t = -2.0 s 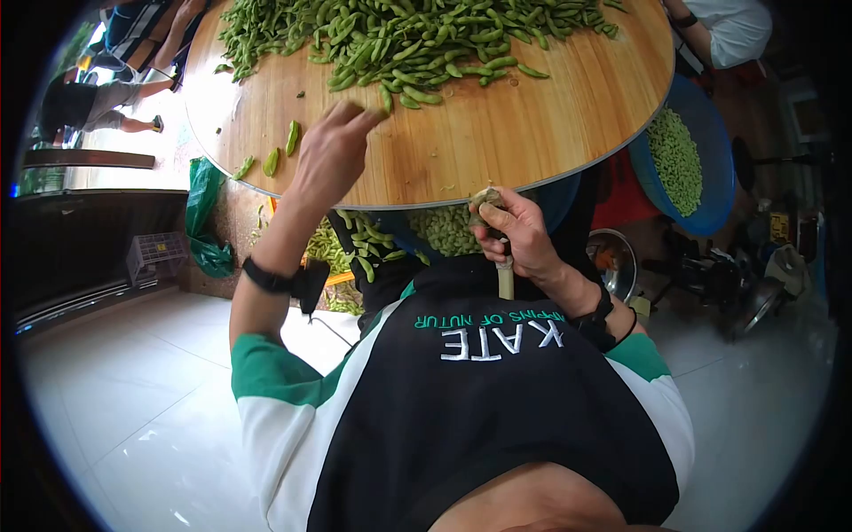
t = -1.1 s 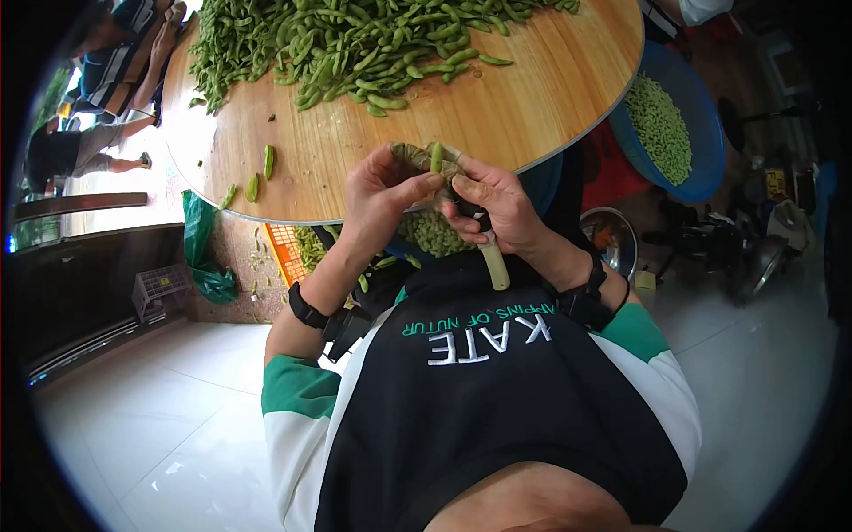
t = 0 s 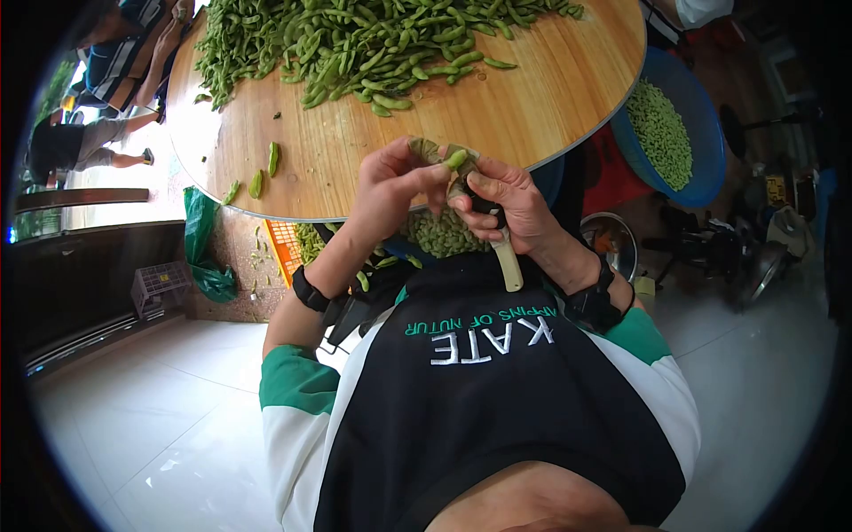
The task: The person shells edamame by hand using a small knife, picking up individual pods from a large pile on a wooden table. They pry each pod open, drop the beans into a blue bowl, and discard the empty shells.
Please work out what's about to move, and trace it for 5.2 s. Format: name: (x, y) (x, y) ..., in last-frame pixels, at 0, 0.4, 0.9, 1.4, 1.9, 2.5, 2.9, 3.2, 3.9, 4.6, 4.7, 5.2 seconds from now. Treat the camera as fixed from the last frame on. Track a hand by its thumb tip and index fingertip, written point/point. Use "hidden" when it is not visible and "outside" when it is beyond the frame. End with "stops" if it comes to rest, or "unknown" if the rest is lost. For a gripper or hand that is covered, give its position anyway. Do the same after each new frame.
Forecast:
small knife with pale handle: (501, 239) (502, 240) (487, 176) (485, 195) (493, 199) (501, 176) (488, 192) (504, 237) (504, 243) (499, 245) (498, 246) (500, 236)
green edamame pod: (455, 161) (451, 159) (459, 164) (459, 178) (392, 234) hidden hidden hidden hidden hidden hidden hidden
curved green edamame pod: (393, 102) (393, 102) (393, 102) (393, 102) (393, 102) (410, 102) (425, 103) (460, 147) (460, 161) stops
left hand: (441, 173)/(442, 163) (443, 177)/(436, 172) (451, 181)/(447, 177) (448, 187)/(447, 179) (382, 238)/(382, 229) (383, 111)/(390, 95) (411, 122)/(408, 118) (440, 159)/(447, 149) (440, 178)/(447, 167) (441, 181)/(437, 163) (440, 180)/(434, 165) (453, 178)/(446, 178)
right hand: (478, 174)/(449, 163) (478, 173)/(449, 162) (463, 177)/(467, 151) (472, 187)/(477, 169) (474, 198)/(471, 186) (489, 171)/(489, 143) (463, 198)/(461, 170) (489, 165)/(457, 145) (478, 175)/(454, 164) (476, 168)/(454, 165) (474, 168)/(454, 166) (471, 175)/(462, 162)

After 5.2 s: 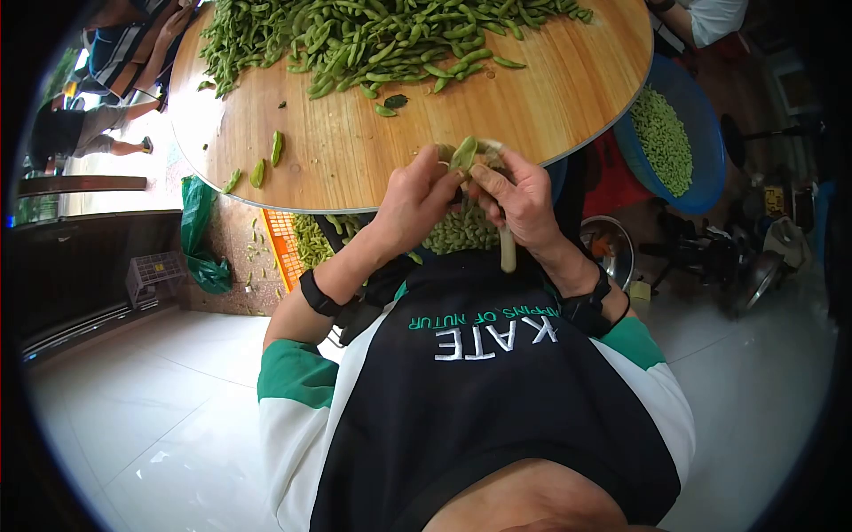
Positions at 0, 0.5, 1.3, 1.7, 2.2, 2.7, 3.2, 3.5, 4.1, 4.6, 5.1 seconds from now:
small knife with pale handle: (506, 233) (511, 230) (510, 245) (505, 246) (496, 200) (499, 203) (477, 220) (483, 203) (477, 212) (543, 128) (507, 226)
curved green edamame pod: (463, 156) (466, 185) (451, 172) (457, 172) (459, 172) (460, 188) (436, 202) (447, 196) hidden hidden hidden
short green edamame pod: (386, 110) (386, 110) (386, 110) (386, 110) (386, 110) (386, 110) (386, 110) (386, 110) (386, 110) (360, 119) (417, 150)
left hand: (460, 173)/(454, 173) (463, 210)/(453, 197) (441, 178)/(448, 175) (447, 178)/(453, 172) (446, 169)/(452, 168) (445, 187)/(448, 188) (435, 217)/(434, 219) (440, 194)/(441, 198) (359, 180)/(355, 171) (358, 128)/(353, 120) (412, 158)/(408, 150)
right hand: (480, 171)/(470, 158) (477, 182)/(478, 176) (474, 189)/(464, 174) (478, 193)/(452, 178) (469, 192)/(450, 162) (472, 194)/(465, 173) (466, 219)/(455, 202) (469, 200)/(461, 182) (467, 218)/(460, 201) (475, 94)/(477, 85) (469, 170)/(460, 169)

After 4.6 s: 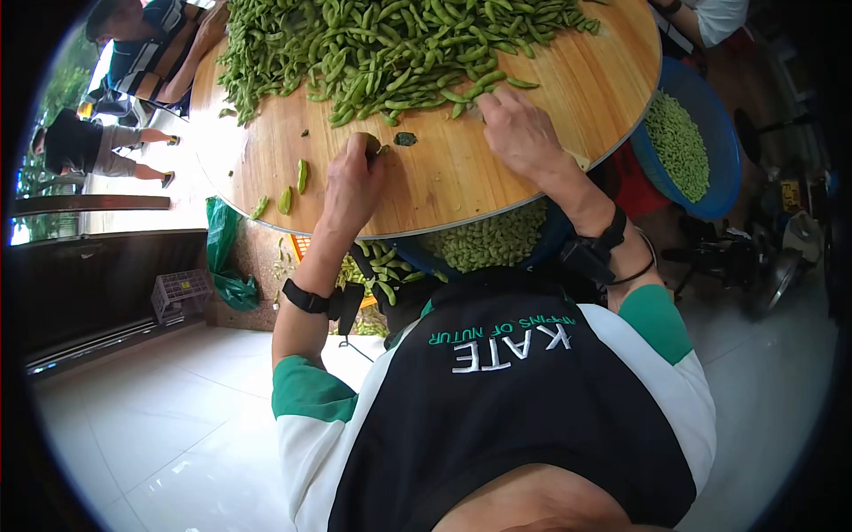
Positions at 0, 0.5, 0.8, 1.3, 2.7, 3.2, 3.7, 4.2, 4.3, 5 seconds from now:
small knife with pale handle: (559, 149) (528, 248) (516, 269) (528, 261) (520, 241) (515, 240) (525, 236) (536, 248) (536, 252) (532, 258)
short green edamame pod: (382, 149) (439, 180) (469, 206) (477, 226) (482, 229) (461, 239) hidden hidden hidden hidden
left hand: (381, 156)/(375, 149) (435, 187)/(430, 179) (461, 206)/(457, 194) (471, 229)/(471, 208) (469, 218)/(470, 219) (452, 243)/(451, 244) (380, 204)/(380, 194) (423, 158)/(424, 149) (408, 153)/(412, 143) (338, 115)/(338, 111)
right hand: (491, 118)/(492, 109) (489, 196)/(481, 194) (486, 220)/(466, 201) (488, 238)/(469, 196) (490, 252)/(477, 217) (492, 242)/(488, 230) (498, 244)/(492, 223) (507, 227)/(501, 221) (507, 228)/(501, 222) (520, 213)/(500, 213)

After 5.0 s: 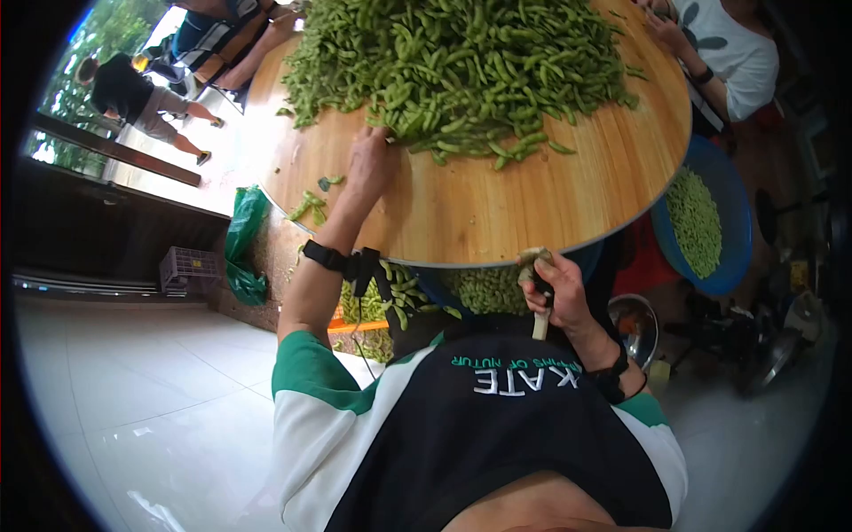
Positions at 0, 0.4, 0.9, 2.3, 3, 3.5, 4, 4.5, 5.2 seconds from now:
small knife with pale handle: (543, 306) (526, 311) (530, 300) (544, 315) (551, 318) (538, 313) (565, 307) (555, 302) (560, 271)
green edamame pod: hidden (431, 176) (500, 239) (514, 240) (520, 240) (515, 246) (525, 264) (423, 282) hidden
left hand: (393, 143)/(394, 140) (435, 184)/(427, 177) (500, 238)/(508, 229) (507, 250)/(494, 243) (512, 234)/(517, 238) (506, 247)/(513, 238) (501, 268)/(512, 260) (409, 286)/(411, 274) (447, 278)/(457, 263)
right hand: (540, 264)/(522, 262) (516, 271)/(498, 259) (526, 250)/(509, 227) (535, 252)/(513, 234) (546, 259)/(524, 233) (529, 263)/(513, 236) (543, 272)/(523, 246) (535, 259)/(518, 229) (549, 224)/(541, 205)

